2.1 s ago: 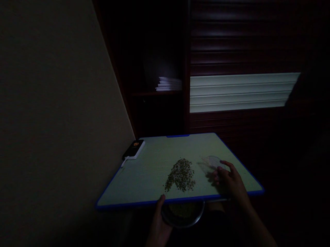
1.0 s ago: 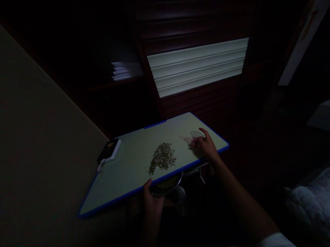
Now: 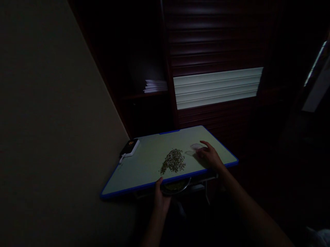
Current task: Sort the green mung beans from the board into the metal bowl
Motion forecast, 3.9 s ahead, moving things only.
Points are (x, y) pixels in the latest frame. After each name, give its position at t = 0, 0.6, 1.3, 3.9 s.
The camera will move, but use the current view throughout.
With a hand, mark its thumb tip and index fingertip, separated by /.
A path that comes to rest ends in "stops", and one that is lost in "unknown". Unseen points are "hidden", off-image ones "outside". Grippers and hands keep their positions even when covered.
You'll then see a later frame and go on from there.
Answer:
clear plastic protractor: (196, 147) (191, 148) (185, 150) hidden

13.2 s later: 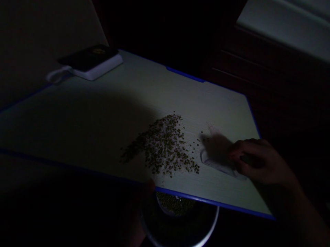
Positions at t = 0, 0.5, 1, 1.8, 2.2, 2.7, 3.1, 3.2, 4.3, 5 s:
clear plastic protractor: (222, 163) (214, 173) (213, 174) (213, 178) (208, 174) (202, 188) (214, 177) (219, 174) (211, 181) (213, 184)
right hand: (231, 160)/(229, 163) (224, 167)/(223, 171) (223, 169)/(222, 173) (227, 174)/(227, 179) (219, 172)/(217, 174) (215, 189)/(212, 189) (223, 174)/(216, 170) (225, 170)/(217, 164) (221, 176)/(210, 172) (221, 180)/(209, 179)

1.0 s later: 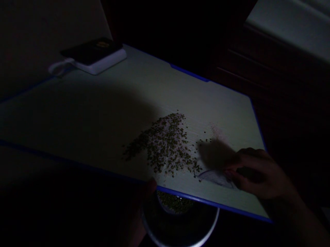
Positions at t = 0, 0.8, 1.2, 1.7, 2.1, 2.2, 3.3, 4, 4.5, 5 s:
clear plastic protractor: (216, 176) (216, 179) (211, 175) (205, 189) (217, 178) (222, 176) (214, 182) (215, 185) (214, 185) (216, 187)
right hand: (226, 171)/(225, 175) (230, 176)/(230, 181) (222, 174)/(220, 175) (218, 191)/(215, 191) (227, 176)/(220, 172) (229, 172)/(221, 166) (224, 178)/(213, 173) (224, 182)/(212, 181) (224, 182)/(211, 181) (226, 184)/(214, 186)

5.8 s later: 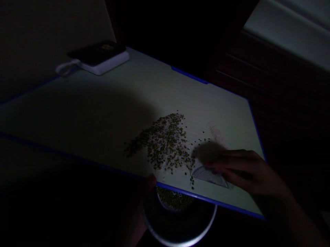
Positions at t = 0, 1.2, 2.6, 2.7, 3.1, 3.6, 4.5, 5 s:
clear plastic protractor: (209, 175) (209, 178) (204, 187) (204, 187) (211, 173) (203, 180) (199, 183) (214, 145)
left hand: (154, 175)/(157, 177) (156, 174)/(159, 177) (154, 175)/(160, 178) (154, 175)/(161, 176) (152, 177)/(158, 176) (154, 176)/(162, 172) (154, 176)/(166, 169) (156, 175)/(160, 165)
right hand: (220, 173)/(208, 169) (221, 178)/(208, 176) (216, 186)/(203, 183) (216, 185)/(203, 183) (224, 168)/(212, 166) (217, 178)/(204, 176) (214, 184)/(201, 182) (229, 147)/(221, 142)

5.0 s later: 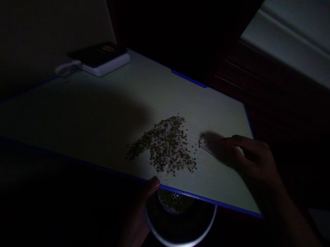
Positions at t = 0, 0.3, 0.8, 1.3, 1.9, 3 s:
clear plastic protractor: (213, 147) (217, 133) (219, 137) (204, 132) (200, 140) (214, 167)
metal bowl: (180, 211) (179, 211) (170, 207) (166, 207) (165, 206) hidden
left hand: (157, 177)/(160, 166) (156, 177)/(157, 166) (154, 179)/(153, 176) (152, 177)/(153, 162) (147, 174)/(151, 167) unknown
right hand: (227, 149)/(220, 145) (232, 141)/(227, 134) (229, 141)/(222, 137) (214, 135)/(206, 130) (216, 150)/(207, 144) (226, 180)/(215, 172)

